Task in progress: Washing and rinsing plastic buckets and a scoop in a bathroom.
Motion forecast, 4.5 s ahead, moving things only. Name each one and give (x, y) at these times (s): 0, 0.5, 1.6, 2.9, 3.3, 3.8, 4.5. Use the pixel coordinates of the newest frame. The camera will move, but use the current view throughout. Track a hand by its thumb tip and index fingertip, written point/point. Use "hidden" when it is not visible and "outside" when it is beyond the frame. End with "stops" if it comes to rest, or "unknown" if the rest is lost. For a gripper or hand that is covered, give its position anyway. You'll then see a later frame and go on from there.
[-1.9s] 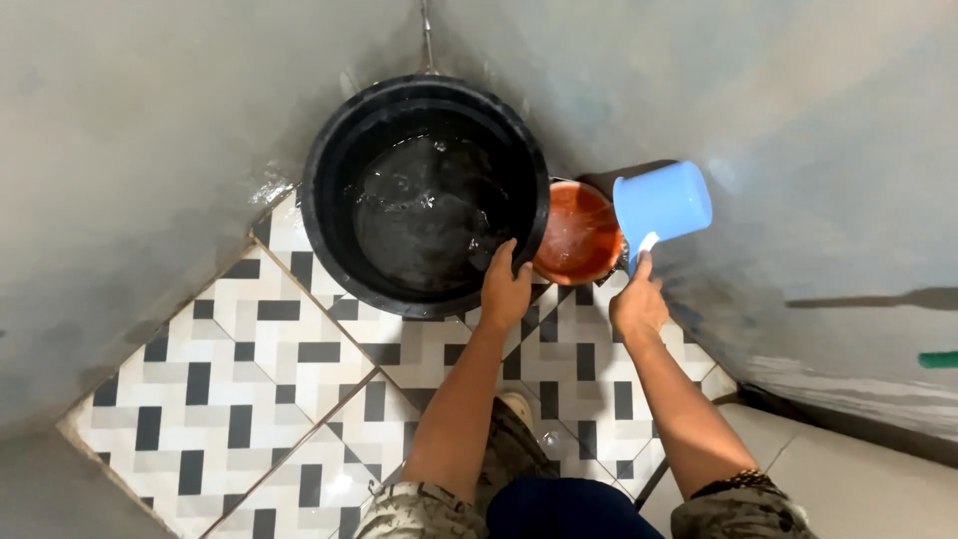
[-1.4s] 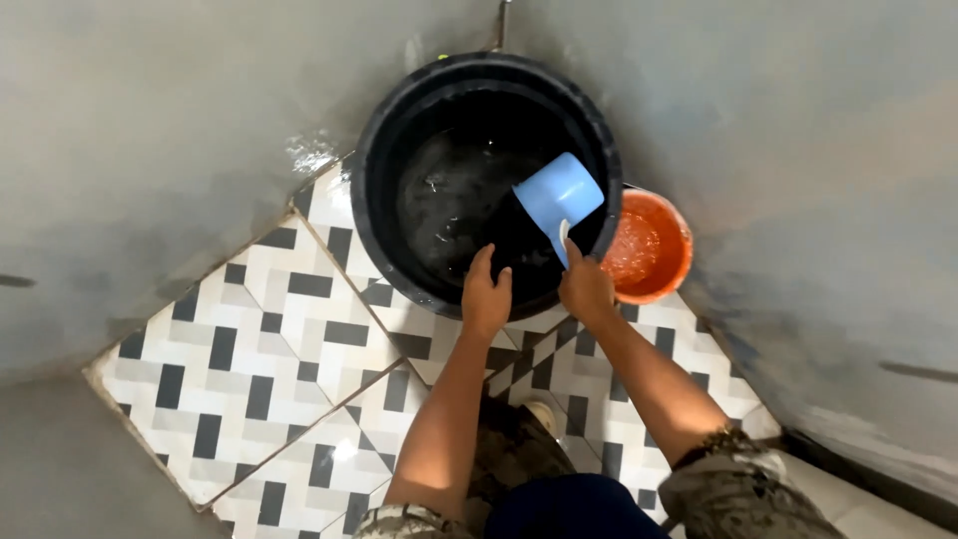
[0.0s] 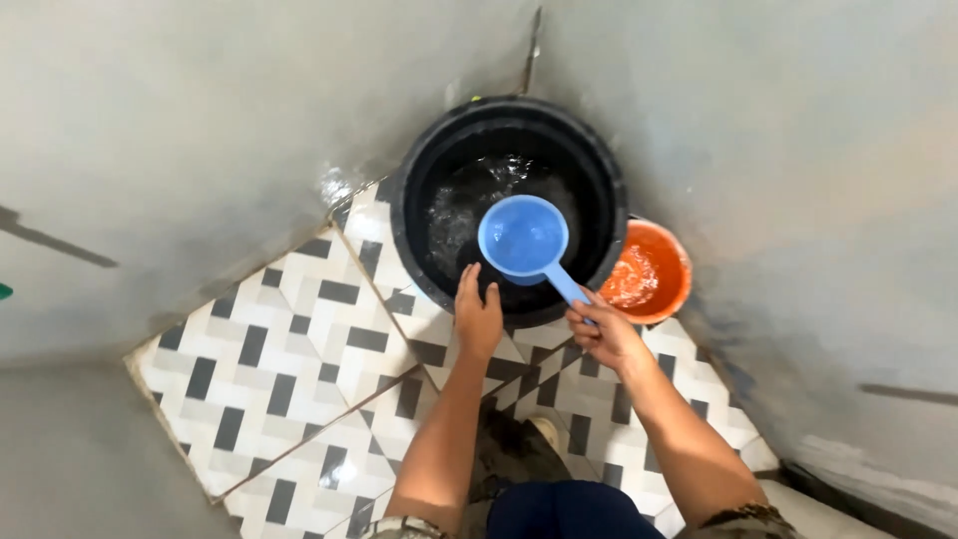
blue plastic water scoop: (525, 240) (709, 280) (652, 233) (459, 259) (529, 257) (714, 292) (753, 255)
left hand: (492, 285)/(476, 263) (623, 285)/(607, 259) (573, 308)/(557, 285) (451, 296)/(436, 275) (514, 290)/(498, 264) (620, 300)/(605, 273) (606, 301)/(593, 277)
right hand: (579, 303)/(567, 284) (715, 320)/(711, 303) (641, 322)/(654, 283) (505, 294)/(498, 285) (581, 326)/(572, 312) (697, 339)/(707, 320) (700, 340)/(728, 308)

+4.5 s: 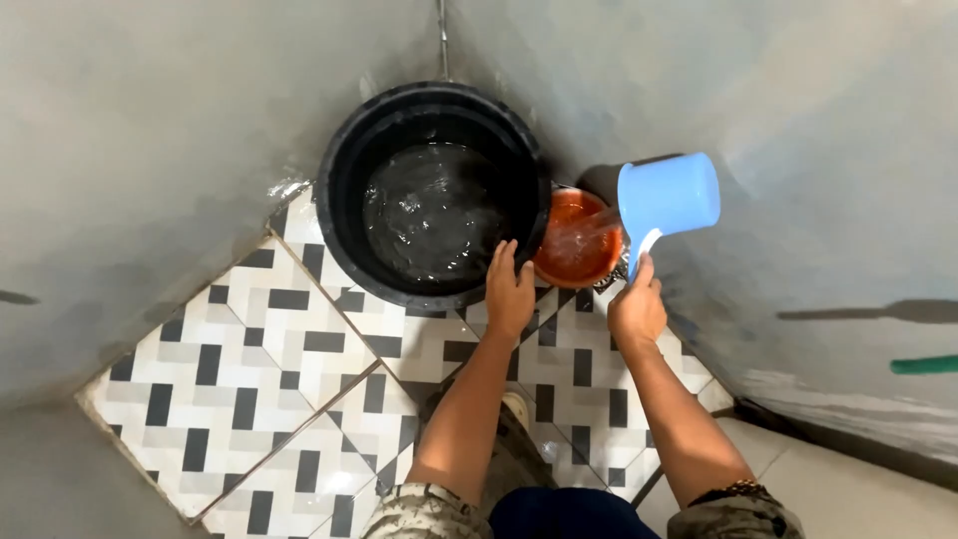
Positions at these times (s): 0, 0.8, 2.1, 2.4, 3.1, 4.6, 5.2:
blue plastic water scoop: (666, 198) (478, 234) (425, 254) (480, 232) (652, 215) (576, 217) (576, 217)
left hand: (527, 263)/(514, 241) (362, 284)/(346, 267) (396, 277)/(378, 257) (449, 262)/(430, 239) (519, 262)/(501, 241) (544, 265)/(534, 236) (657, 314)/(656, 277)
right hand: (627, 288)/(649, 253) (465, 262)/(480, 251) (488, 300)/(481, 286) (545, 292)/(536, 273) (615, 273)/(638, 248) (606, 303)/(628, 285) (711, 361)/(734, 346)

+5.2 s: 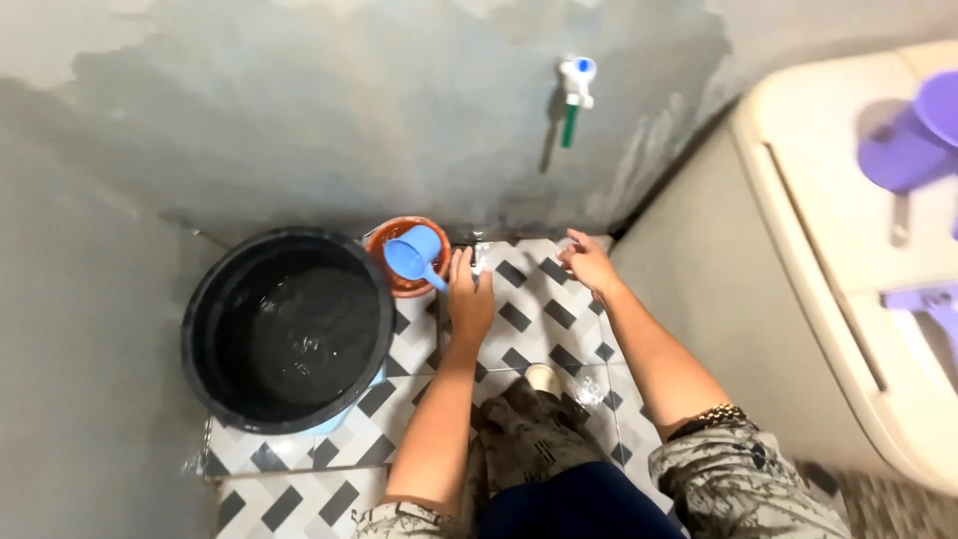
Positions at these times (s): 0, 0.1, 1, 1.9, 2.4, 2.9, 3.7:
left hand: (486, 267)/(469, 248) (511, 259)/(495, 237) (620, 276)/(594, 248) (358, 477)/(322, 463) outside outside (446, 354)/(413, 330)
right hand: (559, 253)/(569, 230) (582, 247)/(592, 224) (666, 263)/(667, 229) (413, 389)/(402, 349) (284, 498)/(269, 454) (279, 480)/(265, 433) (499, 302)/(495, 263)

